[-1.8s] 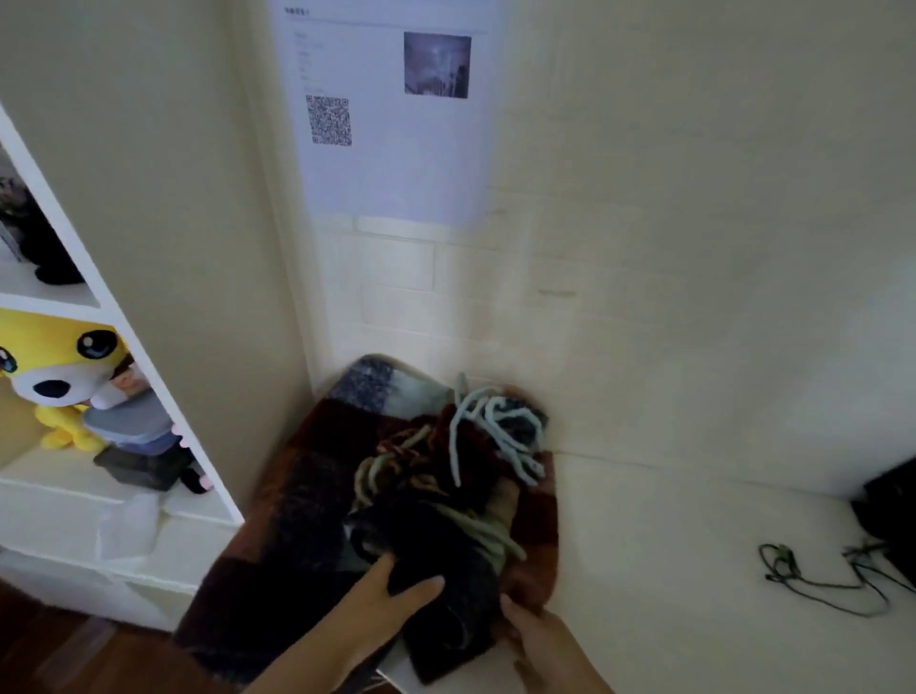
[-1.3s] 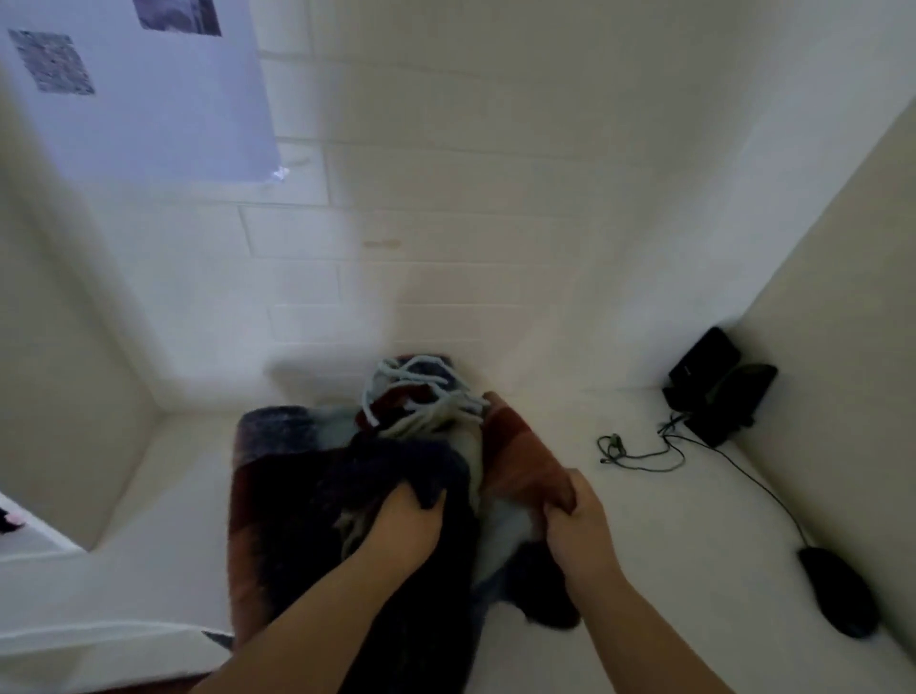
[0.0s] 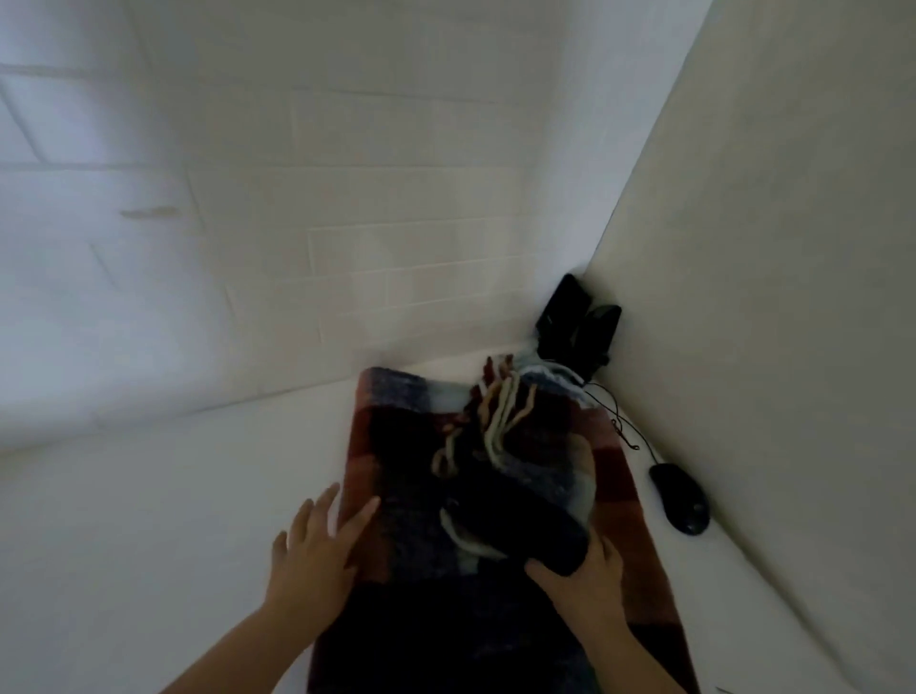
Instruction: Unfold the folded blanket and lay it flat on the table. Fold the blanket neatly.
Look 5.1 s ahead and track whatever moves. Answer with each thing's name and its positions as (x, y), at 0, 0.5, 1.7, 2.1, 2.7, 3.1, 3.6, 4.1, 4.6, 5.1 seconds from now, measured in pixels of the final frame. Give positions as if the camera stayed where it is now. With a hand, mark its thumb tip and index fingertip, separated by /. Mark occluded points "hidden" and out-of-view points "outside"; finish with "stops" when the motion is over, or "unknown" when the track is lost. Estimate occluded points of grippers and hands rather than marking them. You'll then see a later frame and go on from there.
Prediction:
plaid fringed blanket: (487, 544) (497, 526) (272, 544) (346, 549) (425, 554) (466, 541) (478, 549) (469, 544) stops
left hand: (348, 612)/(373, 510) (455, 449)/(462, 460) outside (350, 512)/(364, 468) (335, 660)/(339, 568) (415, 586)/(413, 537) (434, 598)/(431, 550) (416, 665)/(413, 596) outside/(449, 631) outside/(424, 623)
right hand: (521, 556)/(580, 523) (440, 462)/(433, 432) outside/(201, 642) (382, 439)/(354, 438) (457, 554)/(468, 523) (634, 517)/(630, 501) (651, 553)/(644, 538) (645, 595)/(689, 560) (588, 471)/(613, 442) (601, 583)/(674, 550)

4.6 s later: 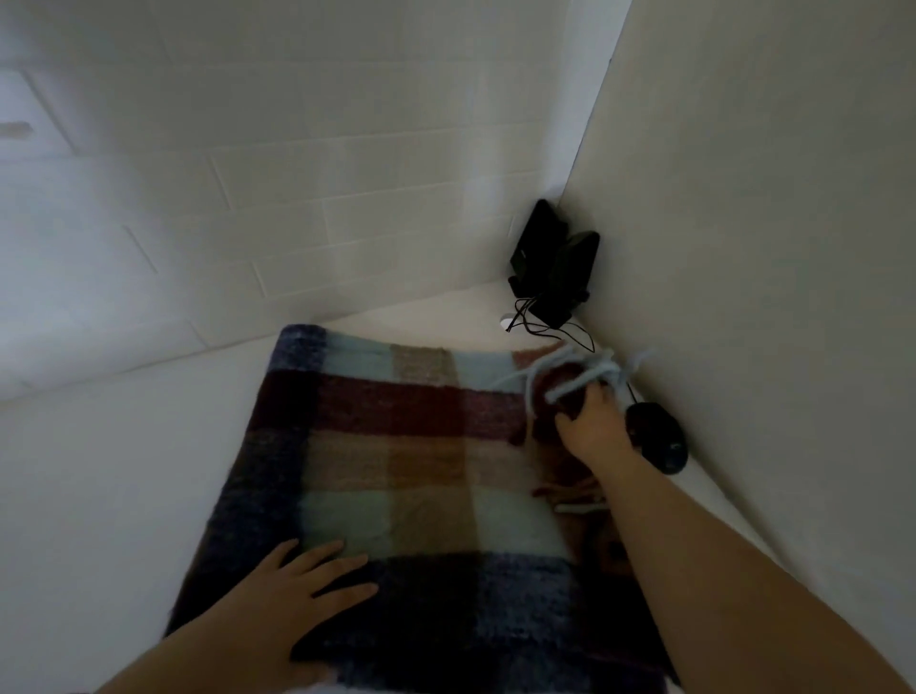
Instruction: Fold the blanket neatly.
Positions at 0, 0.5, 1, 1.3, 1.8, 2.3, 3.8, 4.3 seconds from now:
plaid fringed blanket: (422, 494) (429, 495) (431, 510) (421, 520) (395, 537) (267, 522) (206, 515) (171, 498)
left hand: (351, 662)/(392, 583) (314, 680)/(367, 575) (218, 630)/(271, 567) (269, 675)/(274, 635) (296, 679)/(339, 577) (95, 518)/(161, 540) (71, 582)/(23, 578) outside
right hand: (556, 414)/(586, 382) (566, 527)/(646, 490) (632, 517)/(629, 493) (591, 595)/(682, 575) (530, 529)/(537, 496) (86, 599)/(152, 543) (309, 407)/(361, 360) (260, 376)/(286, 337)

